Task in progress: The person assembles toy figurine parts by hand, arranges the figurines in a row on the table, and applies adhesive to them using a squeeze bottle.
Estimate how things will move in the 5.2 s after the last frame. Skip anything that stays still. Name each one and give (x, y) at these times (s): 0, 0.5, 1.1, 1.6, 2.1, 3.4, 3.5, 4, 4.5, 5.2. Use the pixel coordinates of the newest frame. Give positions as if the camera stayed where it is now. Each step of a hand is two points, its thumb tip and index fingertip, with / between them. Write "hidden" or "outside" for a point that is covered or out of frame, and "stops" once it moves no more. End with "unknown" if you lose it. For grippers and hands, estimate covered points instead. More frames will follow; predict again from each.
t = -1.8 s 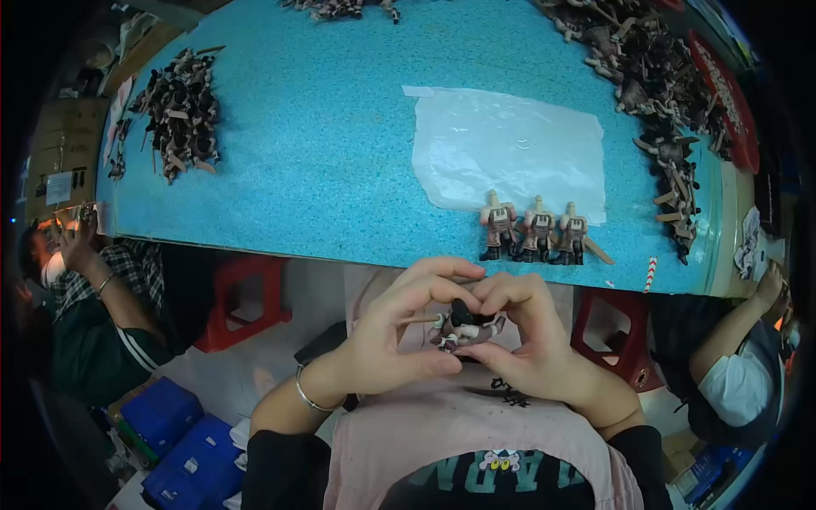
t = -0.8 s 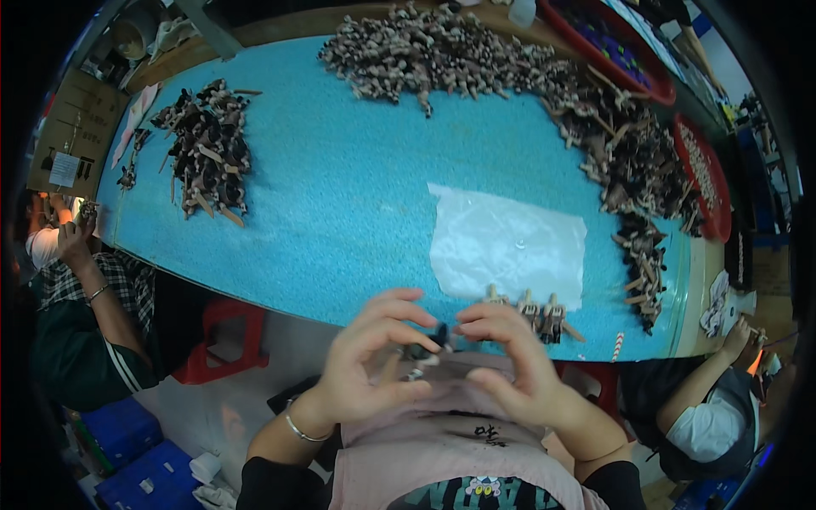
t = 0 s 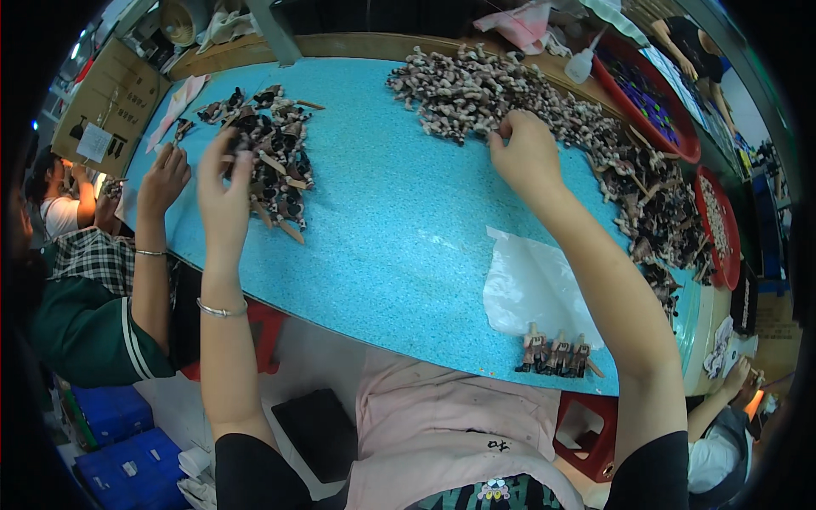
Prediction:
brown figurine body with sword: (534, 348) (534, 348) (523, 337) (504, 387) (503, 390) (520, 389) (522, 398) (518, 411) (518, 402) (510, 380)
small figurine arms part: (498, 135) (603, 271) (594, 287) (521, 395) (500, 399) (500, 405) (498, 410) (502, 423) (505, 415) (500, 392)
left hand: (250, 153)/(230, 130) (435, 321)/(446, 275) (493, 360)/(518, 317) (485, 412)/(497, 369) (486, 411)/(500, 374) (485, 409)/(486, 390) (479, 407)/(482, 392) (500, 425)/(507, 405) (501, 442)/(521, 394) (498, 420)/(505, 384)
right hand: (491, 133)/(507, 133) (593, 275)/(591, 258) (583, 291)/(586, 280) (523, 402)/(515, 384) (499, 415)/(500, 391) (534, 401)/(515, 399) (533, 403)/(517, 408) (515, 415)/(516, 414) (504, 424)/(523, 383) (530, 385)/(532, 353)

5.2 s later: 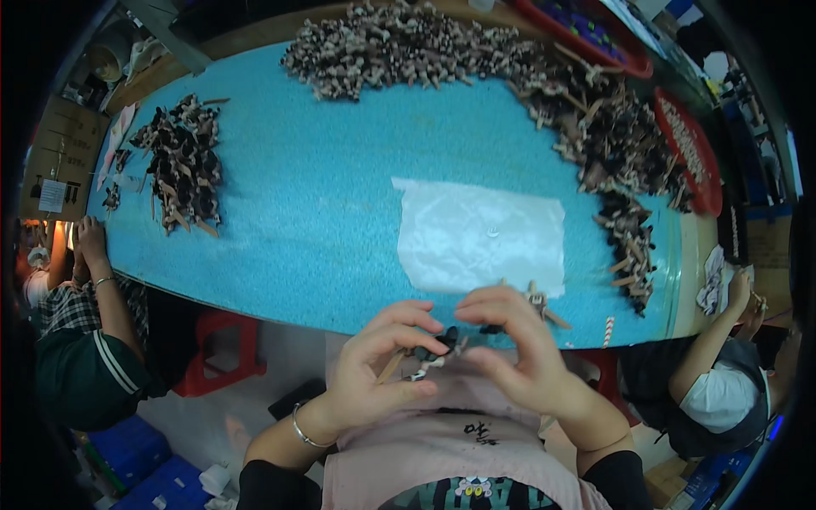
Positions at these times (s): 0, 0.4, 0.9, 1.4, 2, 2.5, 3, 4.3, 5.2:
brown figurine body with sword: (433, 349) (396, 337) (377, 327) (132, 200) hidden hidden hidden hidden hidden
brown figurine body with sword: (503, 305) (503, 305) (503, 305) (503, 305) (503, 305) (503, 314) (437, 344) (441, 334) (452, 363)
small figurine arms part: (436, 363) (394, 352) (385, 336) hidden hidden hidden hidden hidden hidden
small figurine arms part: hidden (477, 67) (449, 75) (475, 121) (531, 195) (529, 223) (472, 329) (441, 350) (442, 368)
left hand: (439, 396)/(440, 353) (407, 378)/(405, 336) (391, 355)/(389, 320) (134, 181)/(136, 174) (412, 331)/(423, 286) (478, 340)/(503, 290) (430, 369)/(429, 316) (419, 349)/(420, 327) (446, 376)/(446, 352)
right hand: (471, 352)/(464, 315) (470, 75)/(467, 60) (455, 89)/(444, 59) (478, 122)/(461, 107) (524, 204)/(521, 188) (518, 228)/(517, 216) (485, 335)/(465, 321) (469, 345)/(475, 310) (452, 379)/(464, 374)

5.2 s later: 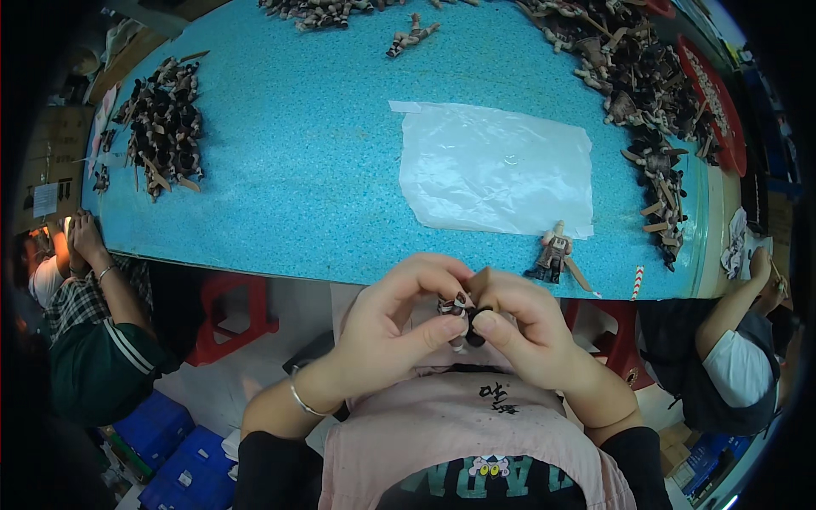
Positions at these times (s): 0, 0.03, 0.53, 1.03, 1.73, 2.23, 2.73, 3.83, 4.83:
brown figurine body with sword: (467, 315) (463, 307) (451, 302) (425, 282) (317, 233) (247, 159) (222, 133) stops
brown figurine body with sword: (555, 252) (555, 252) (555, 252) (555, 252) (555, 252) (555, 252) (555, 252) (482, 276) (488, 253)
small figurine arms part: (455, 321) (449, 308) (452, 320) (434, 297) (335, 243) (257, 170) hidden hidden hidden
small figurine arms part: (412, 37) (412, 37) (412, 37) (412, 37) (435, 38) (568, 135) (551, 156) (494, 296) (480, 272)
left hand: (459, 330)/(459, 302) (461, 328)/(459, 295) (461, 355)/(467, 300) (445, 330)/(440, 281) (352, 265)/(336, 224) (261, 178)/(251, 146) (516, 300)/(546, 245) (485, 323)/(489, 244) (456, 280)/(451, 253)
right hand: (466, 334)/(480, 328) (464, 333)/(478, 319) (460, 337)/(465, 278) (488, 245)/(478, 207) (436, 44)/(437, 32) (554, 144)/(551, 127) (539, 158)/(537, 145) (501, 312)/(490, 282) (532, 273)/(547, 228)

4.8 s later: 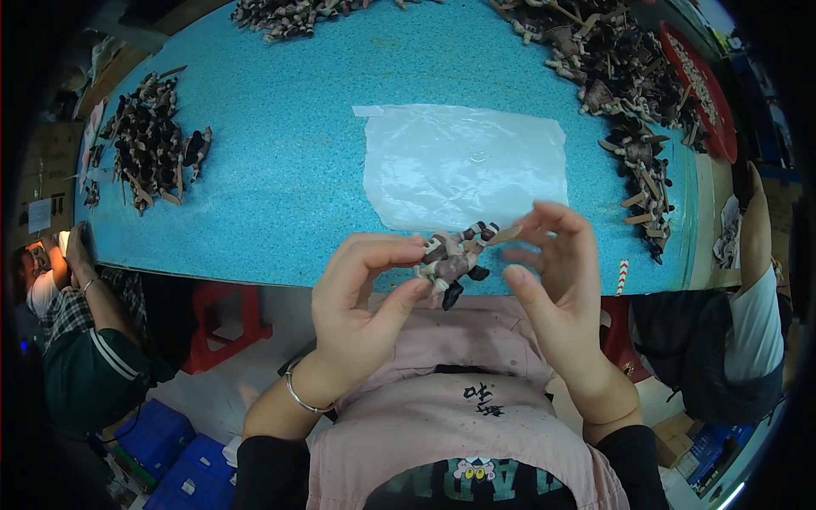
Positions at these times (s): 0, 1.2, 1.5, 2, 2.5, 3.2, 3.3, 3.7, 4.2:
brown figurine body with sword: (453, 254) (452, 295) (450, 296) (446, 295) (445, 295) (446, 292) (446, 292) (447, 291) (437, 278)
small figurine arms part: (446, 273) (448, 310) (447, 313) (445, 309) (444, 308) (451, 302) (451, 302) (453, 301) (437, 294)
left hand: (424, 281)/(417, 255) (450, 328)/(442, 263) (462, 356)/(460, 292) (463, 345)/(455, 287) (457, 346)/(453, 289) (454, 352)/(452, 289) (455, 355)/(453, 292) (455, 355)/(449, 290) (450, 331)/(443, 273)
right hand: (502, 272)/(517, 225) (458, 325)/(466, 281) (457, 321)/(449, 263) (455, 312)/(442, 269) (452, 313)/(441, 268) (447, 317)/(460, 253) (448, 319)/(461, 261) (447, 318)/(457, 259) (445, 306)/(453, 232)

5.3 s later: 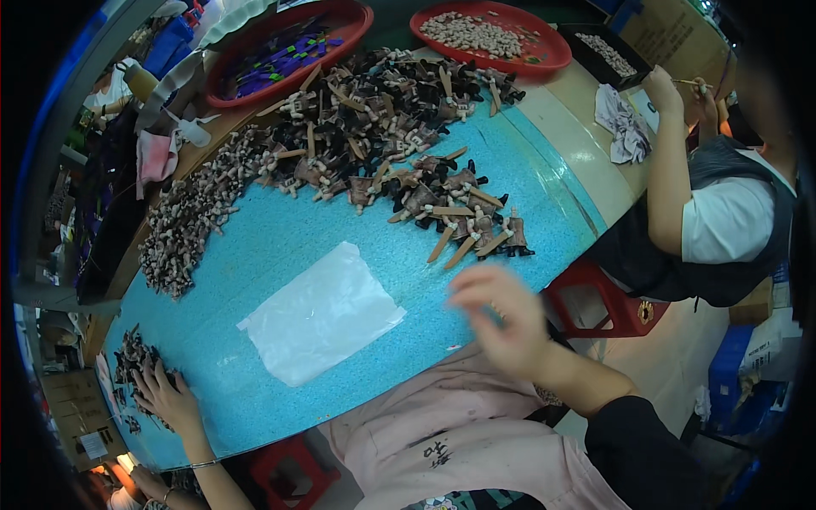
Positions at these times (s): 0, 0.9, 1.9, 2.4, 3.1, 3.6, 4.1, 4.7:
brown figurine body with sword: hidden (403, 187) (328, 381) (326, 386) stops
brown figurine body with sword: hidden (477, 238) (362, 353) (348, 374) stops
brown figurine body with sword: hidden hidden hidden hidden (469, 241) (417, 307) (377, 354) (375, 356)
brown figurine body with sword: hidden hidden hidden hidden hidden (355, 237) (275, 375) (293, 396)
left hand: (172, 371)/(157, 361) (403, 214)/(411, 190) (342, 399)/(322, 361) (345, 404)/(320, 369) (432, 237)/(448, 195) (344, 245)/(353, 228) (261, 382)/(258, 368) (283, 418)/(273, 405)
right hand: (464, 312)/(455, 300) (476, 274)/(482, 218) (395, 375)/(384, 348) (390, 384)/(373, 362) (482, 256)/(455, 230) (440, 327)/(421, 288) (409, 375)/(398, 351) (424, 354)/(413, 335)

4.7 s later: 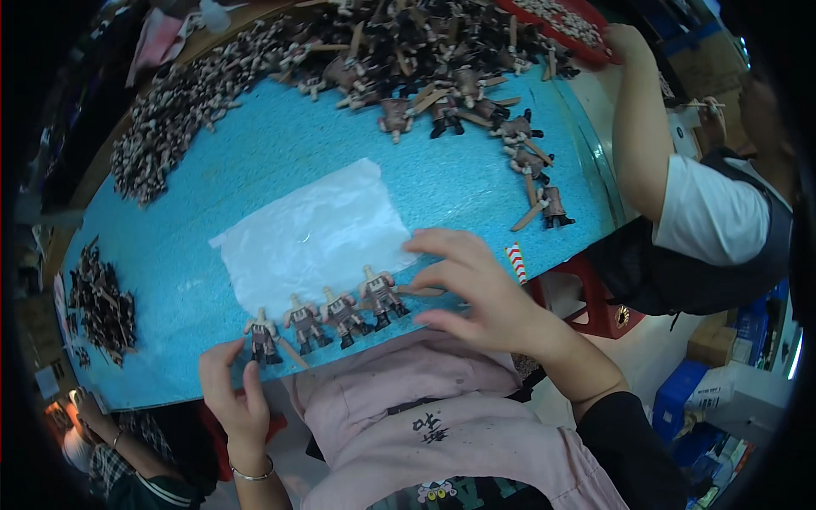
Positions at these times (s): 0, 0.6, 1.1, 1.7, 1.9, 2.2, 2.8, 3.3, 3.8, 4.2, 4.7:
brown figurine body with sword: (551, 205) (545, 219) (540, 229) (477, 255) (428, 279) (422, 276) (411, 286) (411, 286) (411, 286) hidden hidden
brown figurine body with sword: (530, 161) hidden hidden (208, 326) (221, 342) (221, 336) (207, 351) stops
white glue squeeze bottle: (214, 15) (214, 15) (214, 15) (214, 15) (214, 15) (214, 15) (214, 15) outside (286, 242) (269, 341) (241, 350)
left hand: (248, 363)/(238, 346) (526, 186)/(540, 167) (486, 200)/(497, 176) (213, 345)/(206, 329) (226, 364)/(225, 343) (237, 362)/(231, 335) (200, 358)/(183, 339) (205, 353)/(196, 340) (186, 344)/(182, 334) stops
right hand: (431, 307)/(427, 283) (553, 248)/(547, 218) (533, 257)/(531, 206) (494, 292)/(480, 240) (457, 317)/(433, 274) (451, 312)/(426, 271) (320, 100)/(293, 75) (239, 14)/outside (320, 221)/(340, 187) (279, 315)/(315, 284) (264, 332)/(265, 310)

